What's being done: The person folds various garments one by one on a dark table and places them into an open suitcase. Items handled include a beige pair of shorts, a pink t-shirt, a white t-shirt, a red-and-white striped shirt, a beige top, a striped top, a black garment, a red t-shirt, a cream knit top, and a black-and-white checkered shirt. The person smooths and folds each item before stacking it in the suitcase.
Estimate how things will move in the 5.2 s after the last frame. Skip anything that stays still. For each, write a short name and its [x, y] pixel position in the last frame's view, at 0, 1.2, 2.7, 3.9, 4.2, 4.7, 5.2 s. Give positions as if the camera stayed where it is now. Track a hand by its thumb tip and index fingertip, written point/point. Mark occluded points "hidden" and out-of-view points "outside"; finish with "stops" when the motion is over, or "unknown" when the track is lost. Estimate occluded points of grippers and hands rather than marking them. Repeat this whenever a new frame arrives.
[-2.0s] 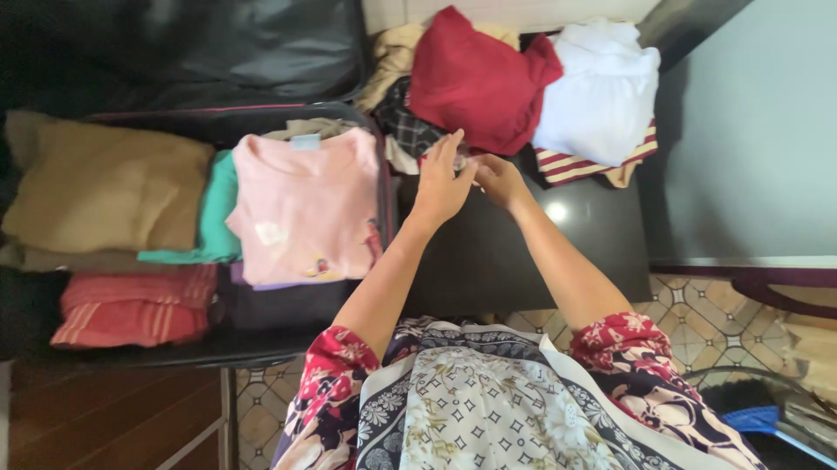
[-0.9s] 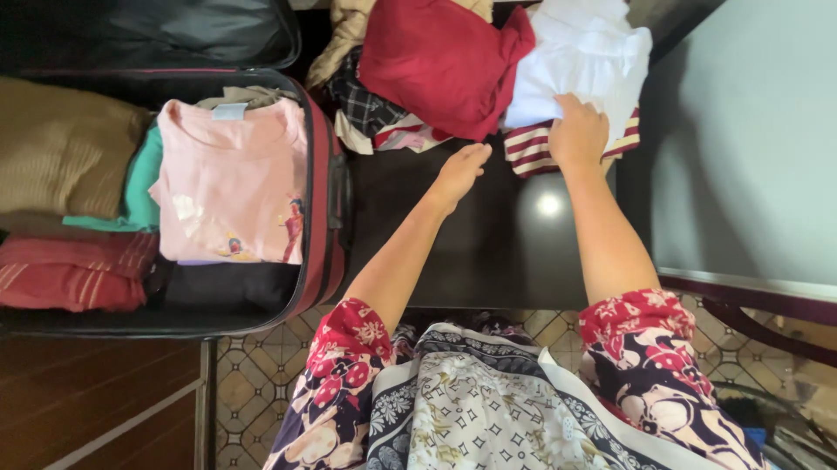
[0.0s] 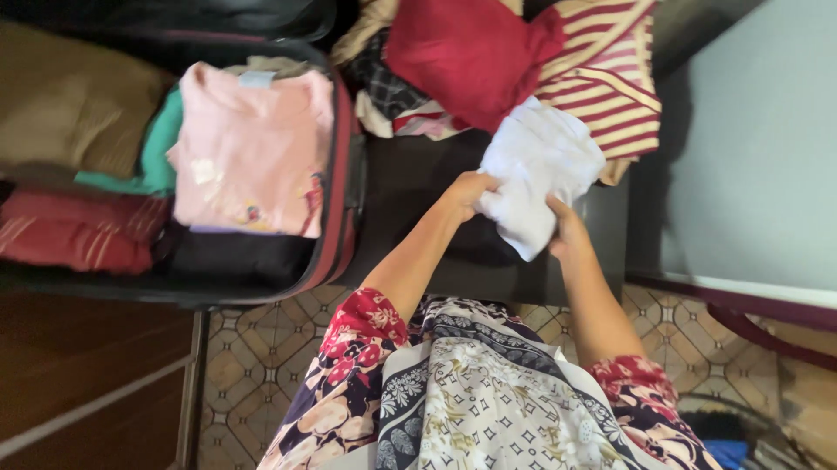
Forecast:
white t-shirt: [539, 172] outside outside stops
red-and-white striped shirt: [602, 76] [602, 76] [602, 76] [548, 131] [543, 173] [425, 123] [173, 66]
left hand: [499, 186]/[504, 179] outside [261, 95]/[245, 56] [471, 138]/[475, 157] [483, 168]/[486, 168] [352, 98]/[354, 78] [74, 90]/[64, 66]
right hand: [549, 196]/[542, 191] [41, 115]/[71, 104] [328, 121]/[332, 103] [549, 169]/[555, 154] [554, 207]/[563, 191] [448, 150]/[461, 124] [194, 96]/[199, 72]

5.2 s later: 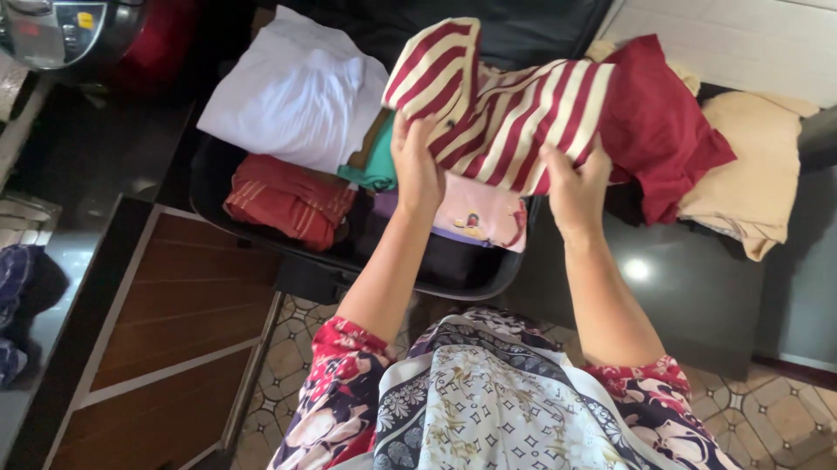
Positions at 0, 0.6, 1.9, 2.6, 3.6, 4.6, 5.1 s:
red-and-white striped shirt: [504, 115] [430, 147] [363, 141] stops
beige ribbed top: [748, 167] [748, 167] [748, 167] [749, 175] [679, 255] [367, 128] [247, 145]
left hand: [428, 125]/[423, 102] [431, 143]/[417, 114] [644, 216]/[641, 186] [673, 222]/[654, 220] [637, 255]/[633, 245] [327, 122]/[330, 89] [233, 134]/[212, 81]
right hand: [549, 152]/[555, 131] [436, 153]/[455, 122] [665, 213]/[666, 211] [706, 222]/[701, 220] [690, 278]/[674, 268] [406, 136]/[421, 104] [303, 161]/[297, 130]

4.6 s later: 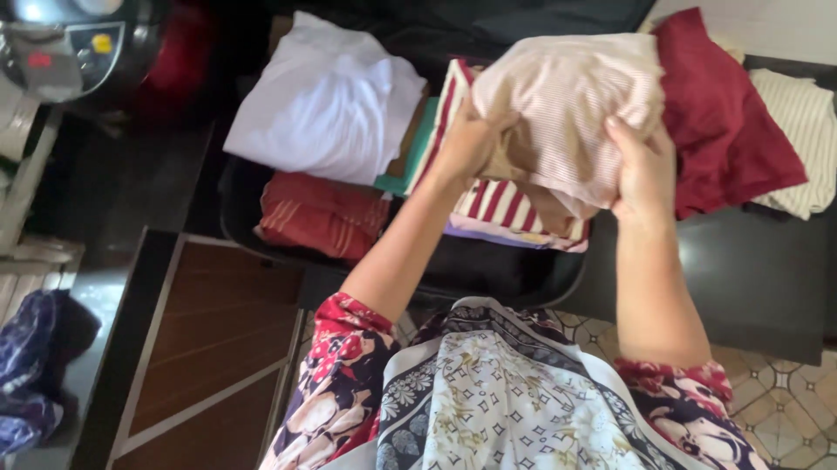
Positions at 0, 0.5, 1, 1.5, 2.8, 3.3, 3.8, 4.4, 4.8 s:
beige ribbed top: [569, 115] [451, 136] [400, 132] [388, 209] [397, 210] stops
cream pinstriped top: [798, 137] [798, 137] [798, 137] [798, 137] [798, 137] [798, 137] [782, 119] [743, 186] [731, 213]
red t-shirt: [719, 117] [719, 117] [719, 117] [719, 117] [701, 87] stops
left hand: [515, 111]/[507, 80] [394, 127]/[375, 78] [326, 164]/[325, 156] [391, 214]/[389, 184] [705, 191]/[714, 163] [706, 185]/[715, 157] [707, 200]/[713, 173] [707, 224]/[731, 199] [700, 205]/[720, 193]
right hand: [613, 121]/[621, 91] [496, 148]/[515, 118] [430, 203]/[420, 153] [400, 235]/[385, 208] [690, 188]/[703, 165] [706, 173]/[713, 155] [752, 171]/[764, 148] [716, 241]/[750, 213] [752, 249]/[745, 251]

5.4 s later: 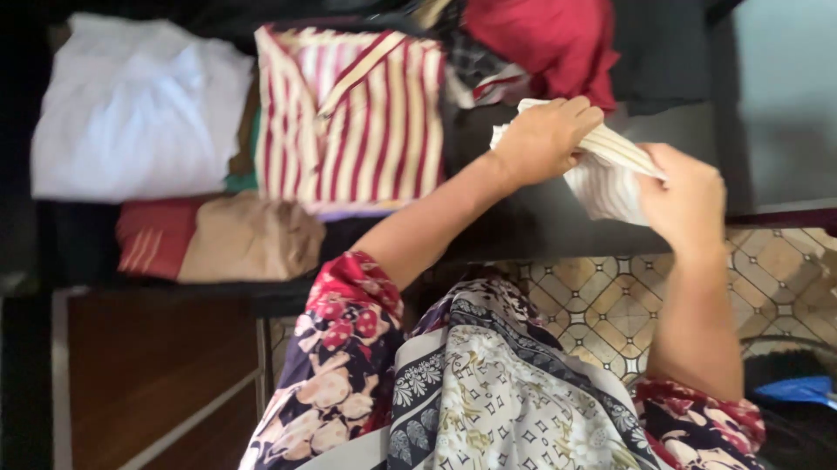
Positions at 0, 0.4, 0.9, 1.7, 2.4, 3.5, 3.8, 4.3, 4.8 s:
cream pinstriped top: [602, 159] [377, 146] [258, 188] [245, 187] [241, 203] stops
black folded garment: [660, 55] [660, 55] [660, 55] [660, 55] [660, 55] [666, 45] [638, 108] [642, 122] [686, 93]
left hand: [577, 157]/[589, 128] [314, 145]/[324, 118] [212, 238]/[221, 199] [278, 224]/[259, 185] [492, 144]/[491, 98] [573, 153]/[572, 125] [576, 158]/[569, 137] [582, 157]/[566, 131] [615, 111]/[623, 96]
right hand: [638, 167]/[636, 149] [416, 156]/[399, 142] [271, 257]/[257, 230] [272, 225]/[270, 192] [500, 152]/[500, 128] [638, 114]/[637, 113] [608, 170]/[608, 169] [660, 132]/[667, 125] [691, 140]/[699, 120]

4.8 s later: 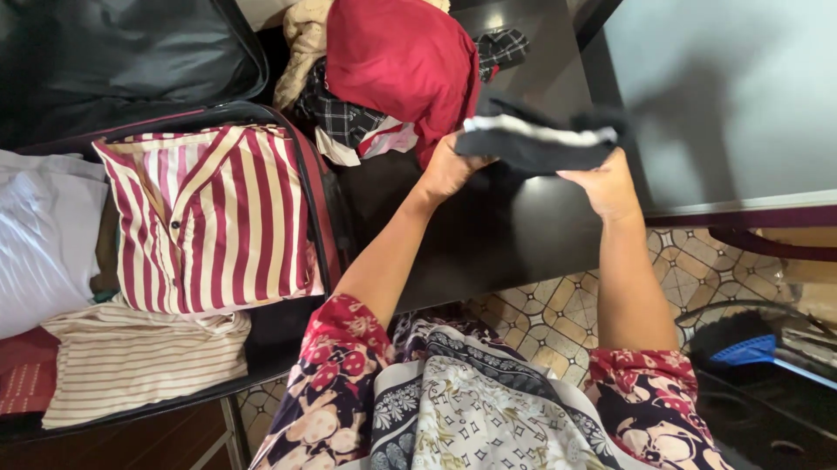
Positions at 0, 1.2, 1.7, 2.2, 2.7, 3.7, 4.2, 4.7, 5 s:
black folded garment: [539, 138] [422, 180] [210, 300] [237, 299] [259, 305] [266, 315] stops
red t-shirt: [403, 68] [403, 68] [403, 68] [403, 68] [403, 68] [403, 68] [412, 67] [423, 79] [459, 176]
left hand: [489, 159]/[493, 143] [367, 198]/[349, 176] [186, 321]/[160, 297] [240, 318]/[240, 284] [238, 277]/[232, 250] [291, 168]/[252, 143] [402, 165]/[383, 141] [416, 171]/[402, 152] [409, 168]/[376, 151]
right hand: [562, 176]/[564, 156] [462, 189]/[470, 151] [251, 293]/[250, 236] [256, 312]/[251, 291] [255, 273]/[245, 245] [350, 158]/[343, 148] [447, 112]/[451, 109] [474, 145]/[469, 140] [524, 195]/[519, 190]

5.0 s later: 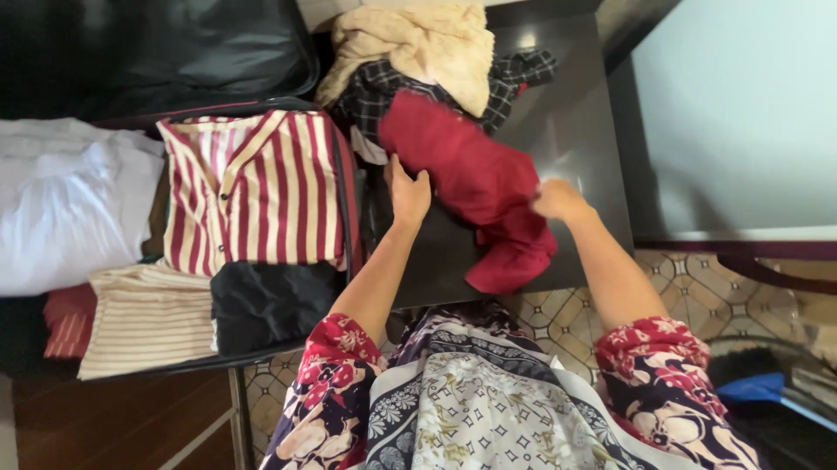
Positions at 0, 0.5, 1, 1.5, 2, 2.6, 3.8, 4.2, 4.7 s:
red t-shirt: [473, 183] [491, 197] [535, 241] [562, 79] [516, 191] [505, 194] [487, 202] [493, 209] [496, 210]
left hand: [425, 171]/[394, 150] [480, 206]/[478, 180] [500, 218]/[502, 205] [445, 113]/[456, 97] [442, 235]/[443, 226] [444, 261]/[433, 220] [425, 293]/[441, 254] [421, 200]/[424, 186] [392, 170]/[393, 162]
right hand: [536, 209]/[532, 204] [527, 198]/[531, 155] [550, 233]/[540, 211] [653, 162]/[664, 143] [556, 244]/[552, 219] [552, 207]/[556, 202] [556, 257]/[552, 241] [520, 181]/[519, 176] [520, 164]/[521, 158]

